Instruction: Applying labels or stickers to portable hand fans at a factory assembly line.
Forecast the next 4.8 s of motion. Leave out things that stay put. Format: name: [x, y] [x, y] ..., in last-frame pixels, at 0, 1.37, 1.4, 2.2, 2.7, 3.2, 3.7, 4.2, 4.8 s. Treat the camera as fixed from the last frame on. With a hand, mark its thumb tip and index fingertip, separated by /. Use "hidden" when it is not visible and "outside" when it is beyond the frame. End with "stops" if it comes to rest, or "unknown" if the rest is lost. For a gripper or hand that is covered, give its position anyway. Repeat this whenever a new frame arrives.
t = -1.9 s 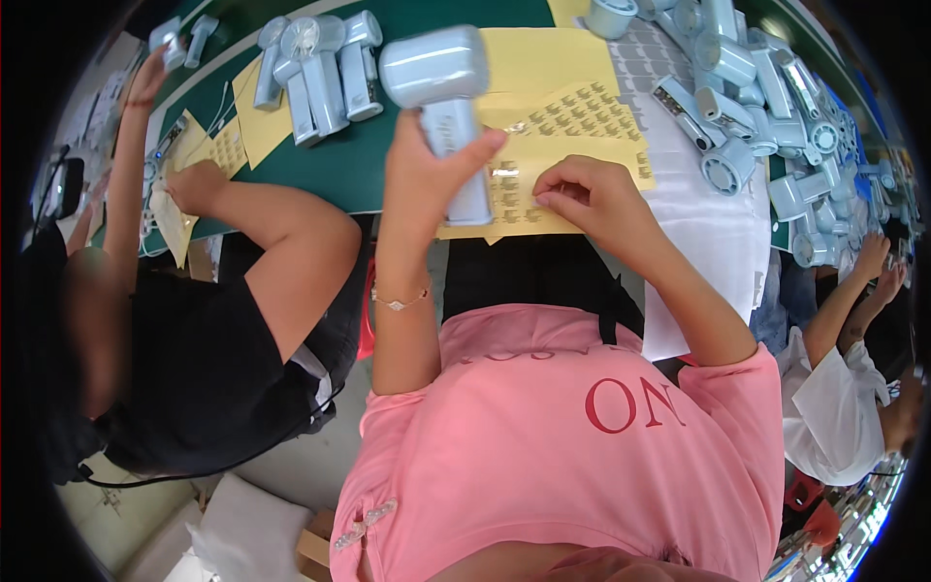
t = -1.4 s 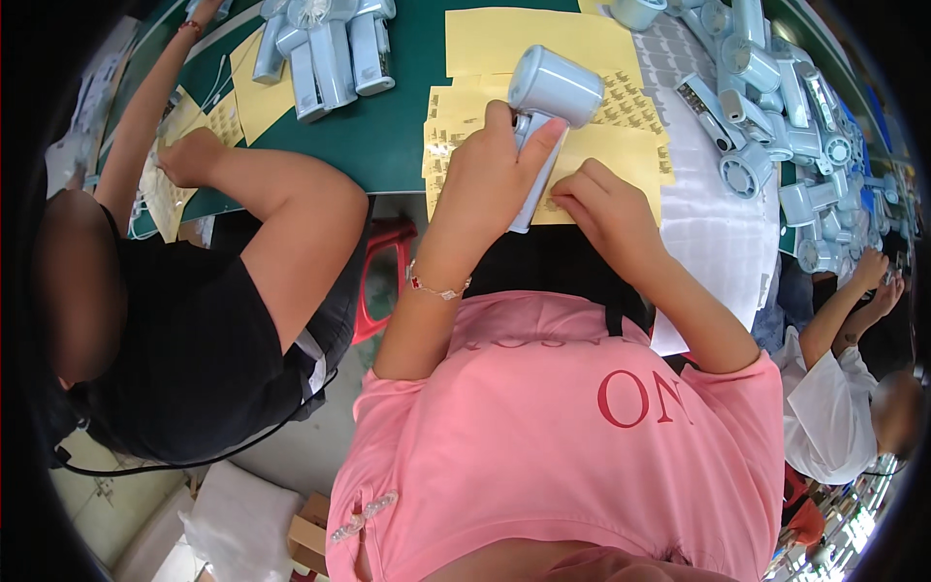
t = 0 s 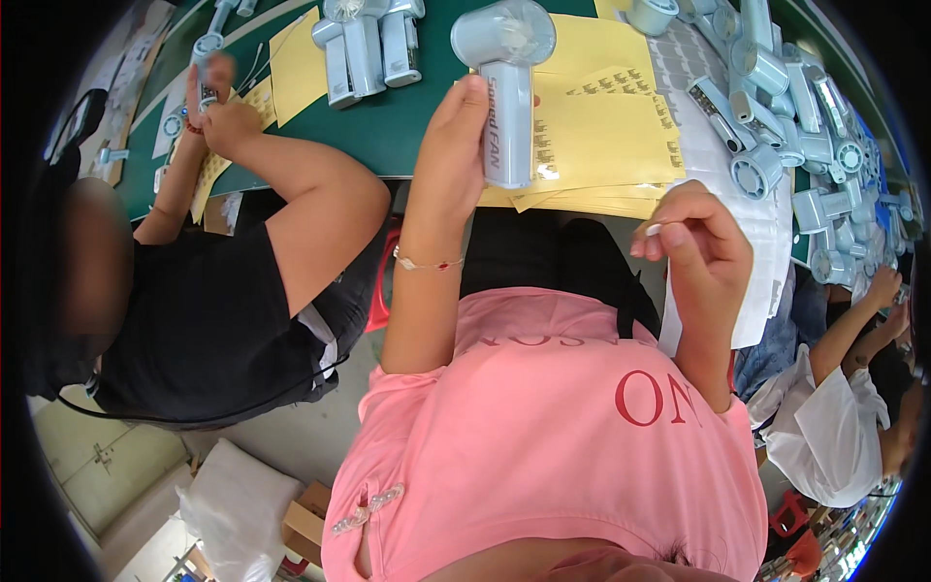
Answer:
light blue hand fan: [505, 90] outside outside [302, 58] [320, 64] [320, 64] [320, 64] hidden hidden
light blue hand fan: [652, 13] [652, 13] [652, 13] [652, 13] outside [643, 199] [627, 120] [616, 134] [628, 161]
small white label applicator tab: [653, 230] [702, 233] [707, 232] hidden hidden hidden [756, 197] [660, 225] [625, 248]
left hand: [485, 72]/[515, 75] outside/[406, 3] outside/[373, 1] [308, 49]/[260, 60] [674, 26]/outside [560, 123]/[641, 114] [557, 86]/[646, 92] [576, 72]/[644, 121] [616, 92]/[653, 169]
right hand: [663, 225]/[659, 219] [706, 226]/[702, 221] [712, 226]/[708, 221] [735, 211]/[731, 203] [771, 245]/[770, 241] [800, 168]/[786, 152] [751, 175]/[745, 157] [673, 222]/[668, 208] [640, 243]/[634, 231]

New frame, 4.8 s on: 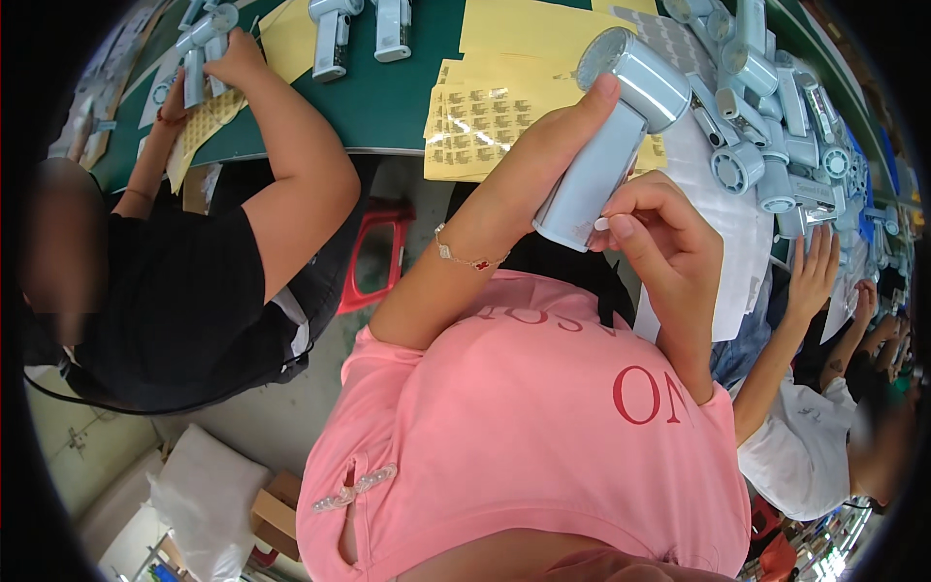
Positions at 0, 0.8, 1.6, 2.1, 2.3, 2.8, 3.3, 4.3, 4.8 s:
light blue hand fan: [608, 141] [603, 147] [598, 149] [580, 139] [585, 144] [579, 142] [425, 125] [625, 213] [590, 220]
small white label applicator tab: [601, 224] [591, 230] [581, 223] [618, 273] [566, 277] [587, 263] [528, 106] [507, 99] [507, 99]
left hand: [599, 70]/[633, 150] [589, 75]/[634, 154] [578, 82]/[629, 137] [548, 67]/[624, 130] [549, 68]/[630, 129] [533, 66]/[614, 122] [386, 97]/[439, 109] [635, 180]/[655, 207] [606, 204]/[614, 206]
right hand: [616, 220]/[610, 207] [606, 227]/[600, 215] [597, 225]/[599, 212] [624, 271]/[632, 258] [575, 289]/[578, 279] [617, 251]/[617, 272] [544, 104]/[546, 102] [755, 295]/[764, 291] [730, 296]/[749, 289]

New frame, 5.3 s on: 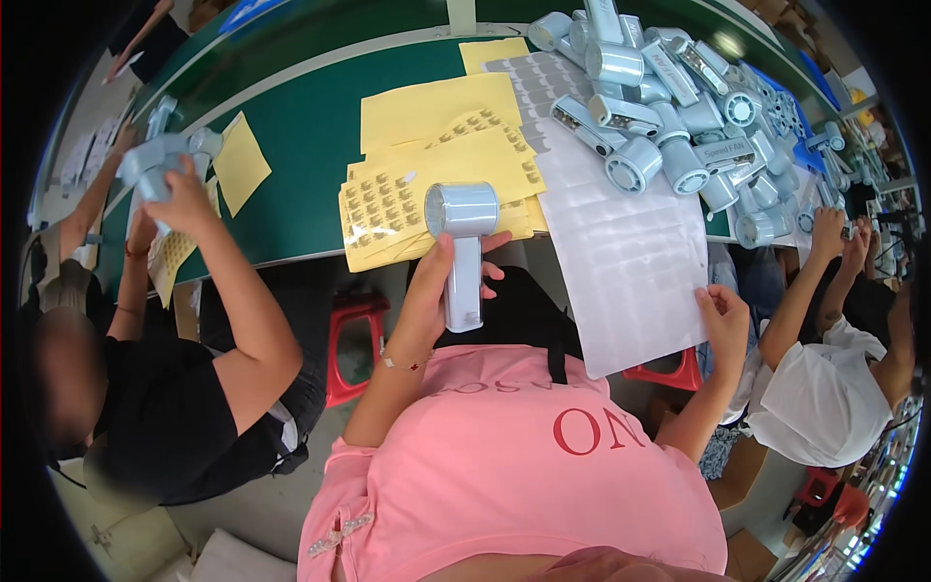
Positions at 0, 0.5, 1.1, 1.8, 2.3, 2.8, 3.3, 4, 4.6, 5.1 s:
light blue hand fan: [463, 250] [455, 222] [442, 204] [425, 198] [346, 165] [355, 157] [389, 128] [421, 168] [423, 181] [419, 184]
white sheet of gray stickers: [614, 211] [601, 207] [600, 196] [582, 187] [566, 183] [565, 192] stops
small gray sticker: hidden hidden hidden hidden hidden [600, 152] [534, 261] [493, 250] [467, 243] [464, 243]
left hand: [442, 230]/[484, 223] [483, 235]/[468, 198] [469, 238]/[438, 188] [453, 239]/[419, 183] [336, 141]/[392, 137] [338, 126]/[396, 124] [402, 131]/[383, 112] [398, 129]/[464, 126] [409, 142]/[470, 135] [403, 141]/[452, 138]
right hand: [700, 292]/[701, 293] [651, 209]/[657, 200] [499, 138]/[496, 111] [543, 148]/[534, 143] [545, 145]/[533, 142] [595, 161]/[596, 144] [539, 266]/[542, 255] [502, 252]/[500, 240] [472, 253]/[473, 239] [471, 252]/[474, 236]

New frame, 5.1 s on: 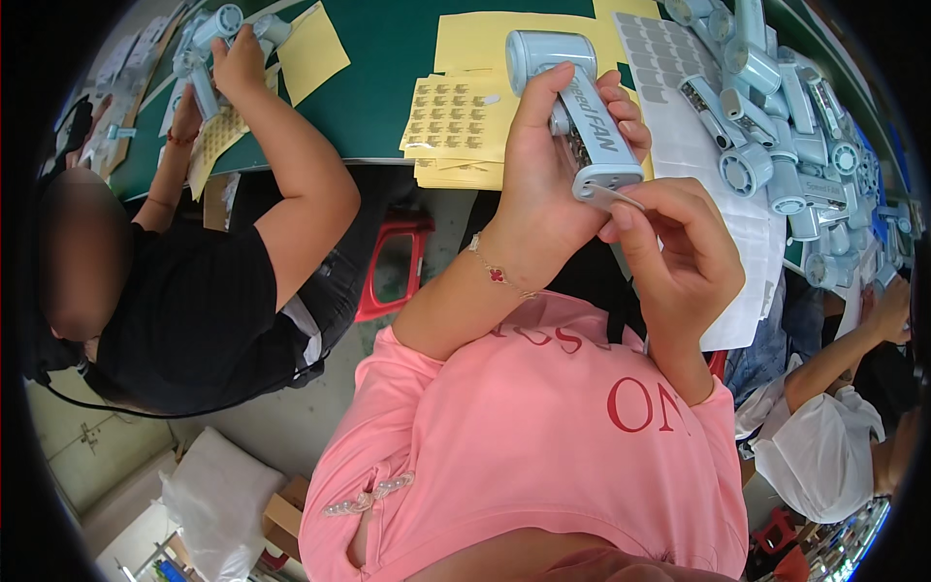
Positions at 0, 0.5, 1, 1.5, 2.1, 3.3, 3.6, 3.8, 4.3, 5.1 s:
light blue hand fan: [579, 113] [574, 112] [574, 113] [580, 121] outside outside stops
light blue hand fan: hidden hidden [662, 55] [662, 55] [671, 91] [437, 72] [465, 80] [473, 88] [471, 91] [439, 78]
small white label applicator tab: [490, 99] [490, 99] [490, 99] [490, 99] [490, 99] [490, 99] [490, 99] [504, 97] [495, 99] [524, 135]
left hand: [562, 61]/[611, 78] [555, 61]/[605, 74] [558, 65]/[604, 74] [568, 76]/[611, 90] [476, 15]/outside [465, 54]/[445, 84] [498, 72]/[467, 99] [503, 75]/[481, 108] [492, 81]/[481, 98] [434, 38]/[468, 64]
right hand: [616, 207]/[627, 192] [611, 203]/[625, 191] [609, 206]/[625, 193] [620, 191]/[655, 138] [678, 126]/[701, 112] [534, 118]/[531, 99] [555, 125]/[551, 110] [527, 118]/[530, 108] [523, 119]/[530, 115] [562, 163]/[565, 154]

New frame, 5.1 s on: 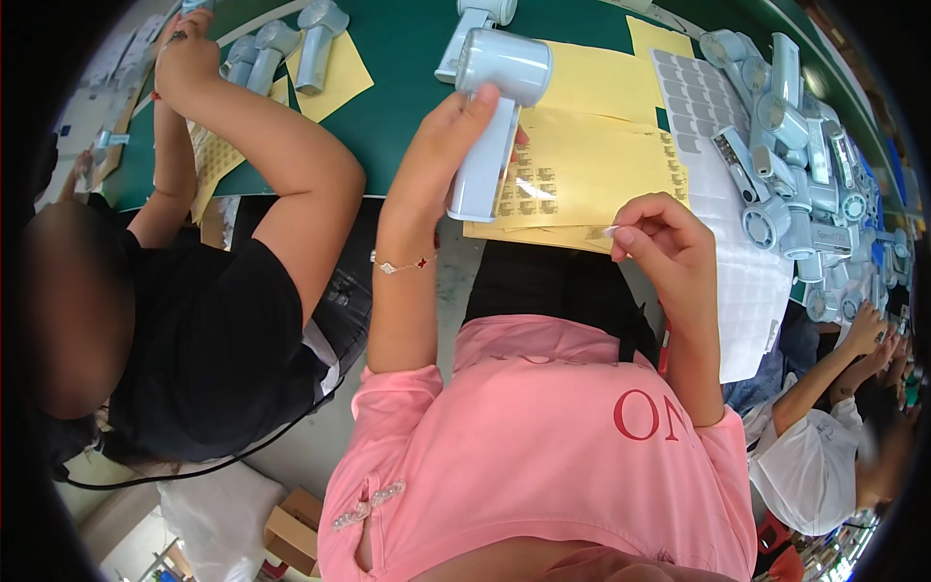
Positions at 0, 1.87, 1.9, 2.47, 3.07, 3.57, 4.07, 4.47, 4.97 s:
light blue hand fan: [493, 124] [566, 162] [565, 163] [565, 164] [564, 166] [550, 159] [559, 166] [556, 158] [418, 31]
small white label applicator tab: [611, 231] [570, 262] [569, 263] [569, 262] [569, 262] [609, 261] [579, 276] hidden hidden
left hand: [496, 81]/[519, 107] [557, 107]/[596, 141] [557, 106]/[594, 141] [555, 107]/[591, 145] [550, 113]/[595, 140] [532, 107]/[578, 135] [539, 113]/[587, 143] [544, 104]/[579, 139] [411, 5]/[416, 34]

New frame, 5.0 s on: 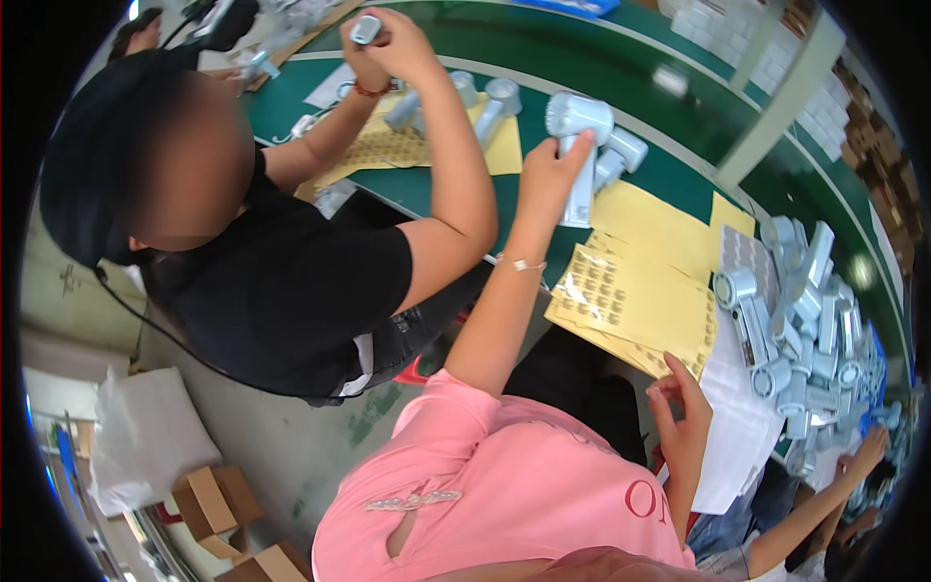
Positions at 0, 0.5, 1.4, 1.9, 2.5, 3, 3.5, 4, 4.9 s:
light blue hand fan: [745, 313] [745, 313] [745, 313] [749, 327] [730, 336] [608, 256] [610, 247] [616, 256] [630, 277]
small white label applicator tab: hidden hidden hidden hidden [785, 323] [695, 304] [628, 292] [625, 307] [617, 345]
left hand: [585, 133]/[574, 153] [579, 134]/[559, 146] [727, 259]/[722, 244] [728, 321]/[758, 308] [700, 346]/[718, 303] [583, 218]/[636, 249] [625, 247]/[611, 254] [632, 261]/[607, 267] [607, 229]/[655, 271]
right hand: [656, 393]/[668, 355] [675, 399]/[691, 362] [704, 432]/[708, 425] [720, 443]/[726, 431] [787, 336]/[789, 325] [714, 336]/[718, 326] [634, 295]/[635, 291] [628, 297]/[632, 296] [625, 346]/[623, 335]

